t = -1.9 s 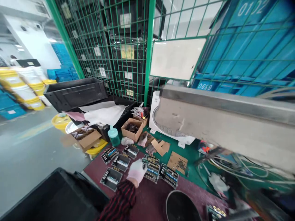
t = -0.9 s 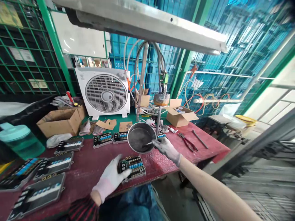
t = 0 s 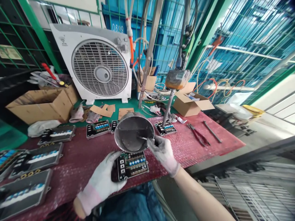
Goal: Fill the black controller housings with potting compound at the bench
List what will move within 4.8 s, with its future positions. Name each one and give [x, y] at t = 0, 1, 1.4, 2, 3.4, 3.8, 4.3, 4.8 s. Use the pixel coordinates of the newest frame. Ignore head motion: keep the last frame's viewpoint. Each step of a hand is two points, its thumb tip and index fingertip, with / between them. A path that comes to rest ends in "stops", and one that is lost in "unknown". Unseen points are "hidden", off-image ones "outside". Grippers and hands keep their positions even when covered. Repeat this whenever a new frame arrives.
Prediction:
metal pot of potting compound with stirring stick: [134, 133] [134, 133] [131, 131] [131, 132] [134, 126] [138, 125] [142, 126] [142, 128]
left hand: [121, 176]/[121, 153] [123, 176]/[123, 154] [123, 176]/[122, 153] [124, 176]/[123, 153] [124, 176]/[125, 159] stops
right hand: [147, 140]/[153, 147] [147, 140]/[153, 149] [145, 139]/[151, 147] [144, 140]/[151, 148] [147, 136]/[154, 144] [150, 135]/[156, 142] [153, 134]/[160, 142] [154, 136]/[161, 144]

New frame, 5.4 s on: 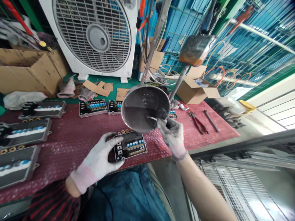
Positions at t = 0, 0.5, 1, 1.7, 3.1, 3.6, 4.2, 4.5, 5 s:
metal pot of potting compound with stirring stick: [145, 109] [146, 112] [142, 114] [131, 115] [150, 114] [142, 117] [139, 117] [145, 116] [152, 115]
right hand: [157, 120]/[161, 128] [158, 124]/[166, 133] [153, 127]/[161, 136] [144, 127]/[153, 137] [161, 127]/[170, 136] [155, 130]/[163, 140] [152, 131]/[162, 141] [158, 130]/[167, 140] [163, 129]/[171, 138]

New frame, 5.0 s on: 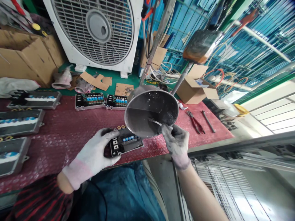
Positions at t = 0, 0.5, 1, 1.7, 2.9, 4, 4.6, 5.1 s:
metal pot of potting compound with stirring stick: [151, 112] [141, 111] [143, 108] [128, 105] [122, 102] [92, 106] [89, 107] [88, 97]
black controller housing with blue capacitors: [126, 141] [126, 142] [126, 142] [126, 142] [112, 142] [78, 143] stops
black controller housing with blue capacitors: [90, 101] [90, 101] [90, 101] [90, 101] [90, 101] hidden [8, 82] [113, 153]
left hand: [116, 153]/[117, 134] [117, 153]/[119, 133] [117, 153]/[118, 133] [117, 154]/[119, 135] [101, 156]/[105, 130] unknown
right hand: [162, 126]/[170, 136] [154, 125]/[162, 135] [156, 121]/[163, 132] [143, 118]/[149, 127] [136, 112]/[143, 121] [107, 113]/[112, 122] [105, 114]/[111, 123] [105, 105]/[109, 113]

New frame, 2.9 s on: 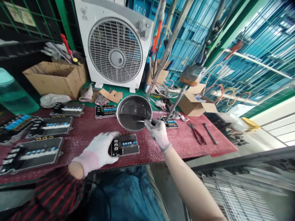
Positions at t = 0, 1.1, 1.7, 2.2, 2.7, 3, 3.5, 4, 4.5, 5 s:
metal pot of potting compound with stirring stick: [134, 113] [111, 115] [109, 116] [111, 109] [146, 106] [150, 115] [149, 116] [146, 117] stops
black controller housing with blue capacitors: [124, 145] [99, 143] [99, 143] [99, 143] [99, 143] [102, 141] [88, 135] stops
black controller housing with blue capacitors: [106, 111] hidden [67, 98] [128, 151] [140, 142] stops
right hand: [144, 121]/[150, 128] [122, 121]/[125, 128] [121, 122]/[124, 129] [122, 115]/[124, 121] [155, 113]/[157, 123] [158, 122]/[160, 130] [157, 123]/[160, 131] [155, 125]/[156, 132] [154, 128]/[158, 137] [155, 127]/[158, 136]

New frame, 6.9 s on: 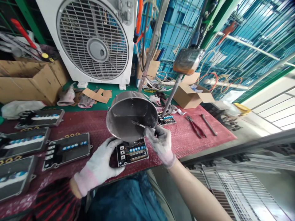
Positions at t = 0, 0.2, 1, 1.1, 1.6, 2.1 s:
metal pot of potting compound with stirring stick: [132, 117] [133, 114] [138, 111] [139, 111] [144, 111] [144, 111]
right hand: [146, 128]/[152, 138] [146, 127]/[152, 137] [150, 123]/[155, 133] [151, 123]/[156, 133] [156, 124]/[163, 134] [156, 124]/[162, 133]

